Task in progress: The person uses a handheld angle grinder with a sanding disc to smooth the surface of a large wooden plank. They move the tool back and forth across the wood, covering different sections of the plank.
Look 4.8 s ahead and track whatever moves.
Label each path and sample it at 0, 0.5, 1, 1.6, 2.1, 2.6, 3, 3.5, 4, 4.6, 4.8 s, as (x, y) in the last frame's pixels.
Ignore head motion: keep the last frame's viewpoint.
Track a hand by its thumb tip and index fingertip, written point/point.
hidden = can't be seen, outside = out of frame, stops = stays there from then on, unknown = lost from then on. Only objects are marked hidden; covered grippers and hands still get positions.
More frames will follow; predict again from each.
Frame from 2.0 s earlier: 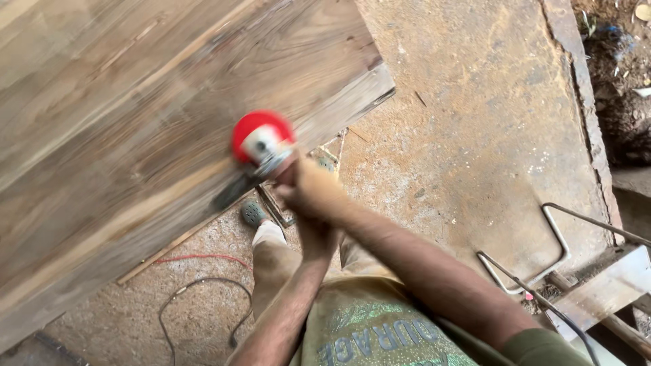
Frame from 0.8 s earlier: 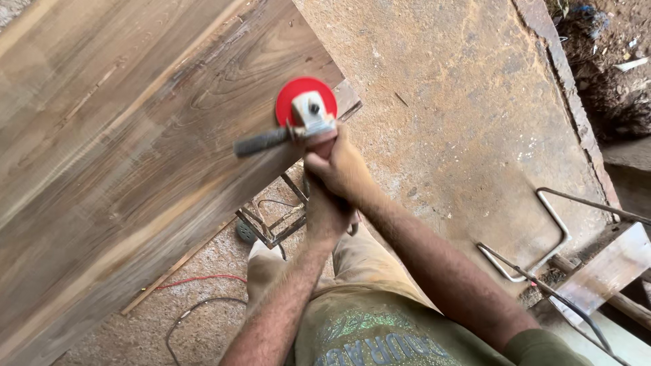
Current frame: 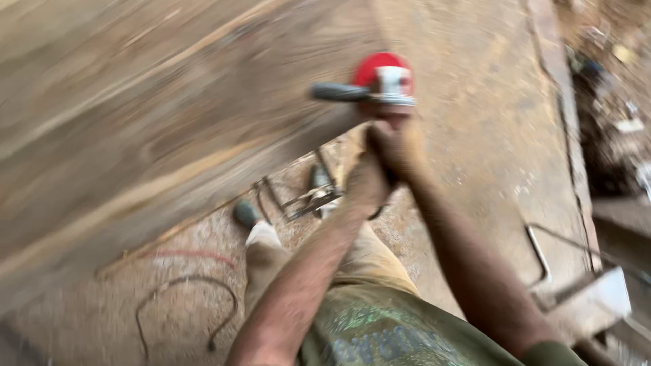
angle grinder with red sanding disc: (392, 103) (332, 129) (161, 213) (330, 112) (355, 99) (153, 208) (236, 132) (387, 80) (190, 210) (410, 106) (398, 108)
left hand: (403, 166)/(379, 139) (363, 187)/(340, 161) (242, 222)/(187, 224) (374, 169)/(333, 147) (383, 162)/(349, 145) (234, 222)/(207, 211) (300, 190)/(261, 168) (398, 151)/(359, 115) (273, 222)/(243, 211) (426, 175)/(381, 136) (413, 184)/(370, 144)
right hand: (376, 124)/(385, 111) (325, 155)/(340, 130) (177, 241)/(188, 195) (324, 141)/(346, 109) (350, 126)/(366, 103) (168, 236)/(179, 188) (239, 164)/(257, 129) (367, 105)/(361, 92) (207, 236)/(218, 188) (394, 131)/(403, 100) (381, 135)/(379, 119)

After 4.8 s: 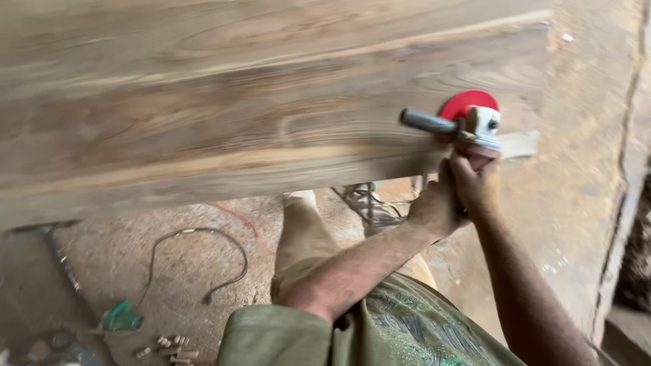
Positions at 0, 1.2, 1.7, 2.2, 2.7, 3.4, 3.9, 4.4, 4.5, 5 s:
angle grinder with red sanding disc: (478, 142) (478, 119) (382, 124) (282, 165) (433, 127) (504, 127) (474, 113) (494, 130) (428, 129) (569, 133)
left hand: (469, 212)/(441, 165) (471, 184)/(457, 143) (403, 185)/(390, 162) (346, 197)/(301, 181) (468, 194)/(427, 162) (515, 198)/(484, 162) (499, 186)/(465, 152) (505, 197)/(488, 166) (464, 194)/(451, 166) (566, 196)/(545, 165)
right hand: (454, 160)/(454, 147) (457, 136)/(484, 125) (371, 151)/(387, 137) (288, 195)/(306, 150) (423, 152)/(452, 126) (480, 150)/(497, 136) (464, 142)/(489, 121) (474, 151)/(486, 135) (428, 159)/(438, 141) (544, 148)/(553, 138)

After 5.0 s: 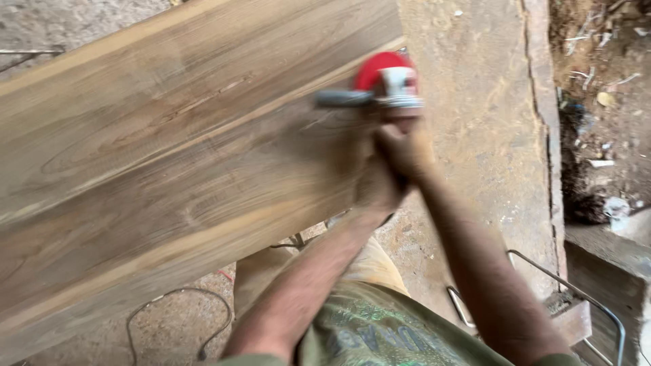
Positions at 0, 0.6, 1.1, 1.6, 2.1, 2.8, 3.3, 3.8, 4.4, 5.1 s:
angle grinder with red sanding disc: (399, 103) (273, 149) (409, 135) (411, 130) (409, 132) (423, 172) (225, 198) (392, 164) (365, 97) (384, 104)
left hand: (416, 165)/(393, 139) (339, 194)/(309, 173) (418, 194)/(398, 161) (405, 190)/(384, 151) (403, 197)/(379, 153) (412, 223)/(391, 175) (303, 229)/(271, 212) (392, 222)/(366, 185) (398, 160)/(379, 136) (409, 163)/(385, 136)
right hand: (379, 125)/(390, 110) (281, 175)/(301, 135) (390, 154)/(399, 138) (388, 142)/(393, 132) (389, 150)/(396, 142) (399, 177)/(405, 161) (240, 225)/(254, 182) (370, 182)/(383, 166) (354, 126)/(378, 98) (374, 128)/(392, 110)

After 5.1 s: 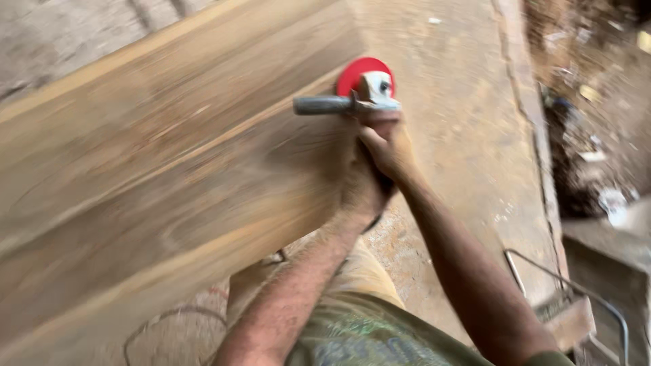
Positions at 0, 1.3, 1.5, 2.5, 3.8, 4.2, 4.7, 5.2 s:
angle grinder with red sanding disc: (377, 107) (286, 132) (321, 110) (181, 208) (125, 184) (182, 132) (418, 52) (181, 134)
left hand: (403, 164)/(379, 137) (335, 187)/(288, 161) (366, 170)/(322, 143) (246, 239)/(225, 220) (203, 210)/(180, 195) (228, 178)/(233, 150) (410, 121)/(391, 110) (198, 184)/(221, 156)
right hand: (368, 130)/(385, 112) (281, 160)/(306, 126) (315, 138)/(340, 104) (189, 240)/(205, 203) (145, 219)/(158, 179) (192, 168)/(211, 124) (388, 81)/(383, 63) (187, 173)/(197, 156)

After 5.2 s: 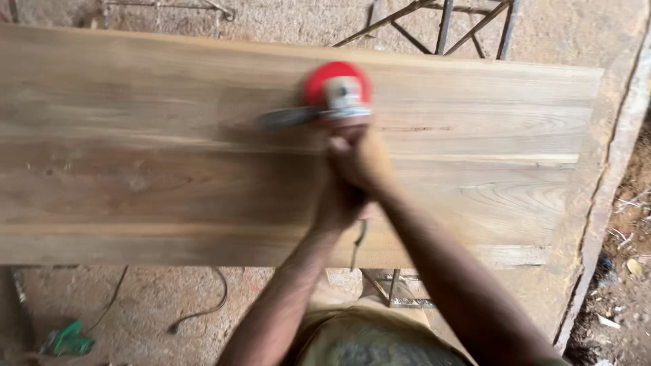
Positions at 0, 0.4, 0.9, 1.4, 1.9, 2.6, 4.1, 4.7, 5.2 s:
angle grinder with red sanding disc: (346, 113) (368, 90) (561, 92) (376, 107) (597, 108) (547, 89) (571, 172) (417, 172) (353, 114)
left hand: (338, 155)/(358, 143) (367, 142)/(386, 129) (552, 163)/(531, 151) (423, 148)/(412, 134) (568, 180)/(548, 158) (582, 152)/(562, 125) (562, 218)/(549, 183) (430, 219)/(419, 199) (399, 174)/(369, 143)
right hand: (336, 143)/(345, 134) (360, 123)/(385, 95) (536, 108)/(539, 97) (373, 136)/(398, 106) (567, 123)/(569, 113) (529, 111)/(538, 94) (543, 175)/(547, 163) (404, 193)/(424, 181) (345, 146)/(372, 119)

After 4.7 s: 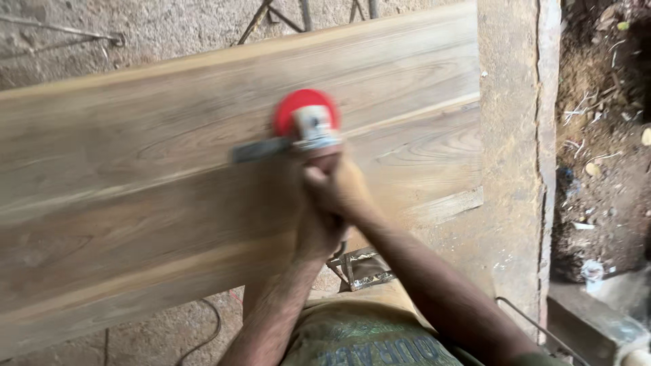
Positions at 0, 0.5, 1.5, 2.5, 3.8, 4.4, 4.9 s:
angle grinder with red sanding disc: (318, 143) (229, 103) (376, 128) (408, 102) (437, 191) (244, 197) (454, 170)
left hand: (336, 188)/(331, 170) (294, 152)/(256, 128) (400, 178)/(394, 156) (428, 164)/(407, 148) (429, 248)/(410, 203) (295, 233)/(273, 213) (439, 209)/(435, 191)
right hand: (312, 169)/(333, 150) (234, 138)/(258, 102) (367, 152)/(387, 133) (393, 130)/(412, 116) (415, 203)/(435, 191) (252, 226)/(270, 181) (432, 182)/(435, 155)

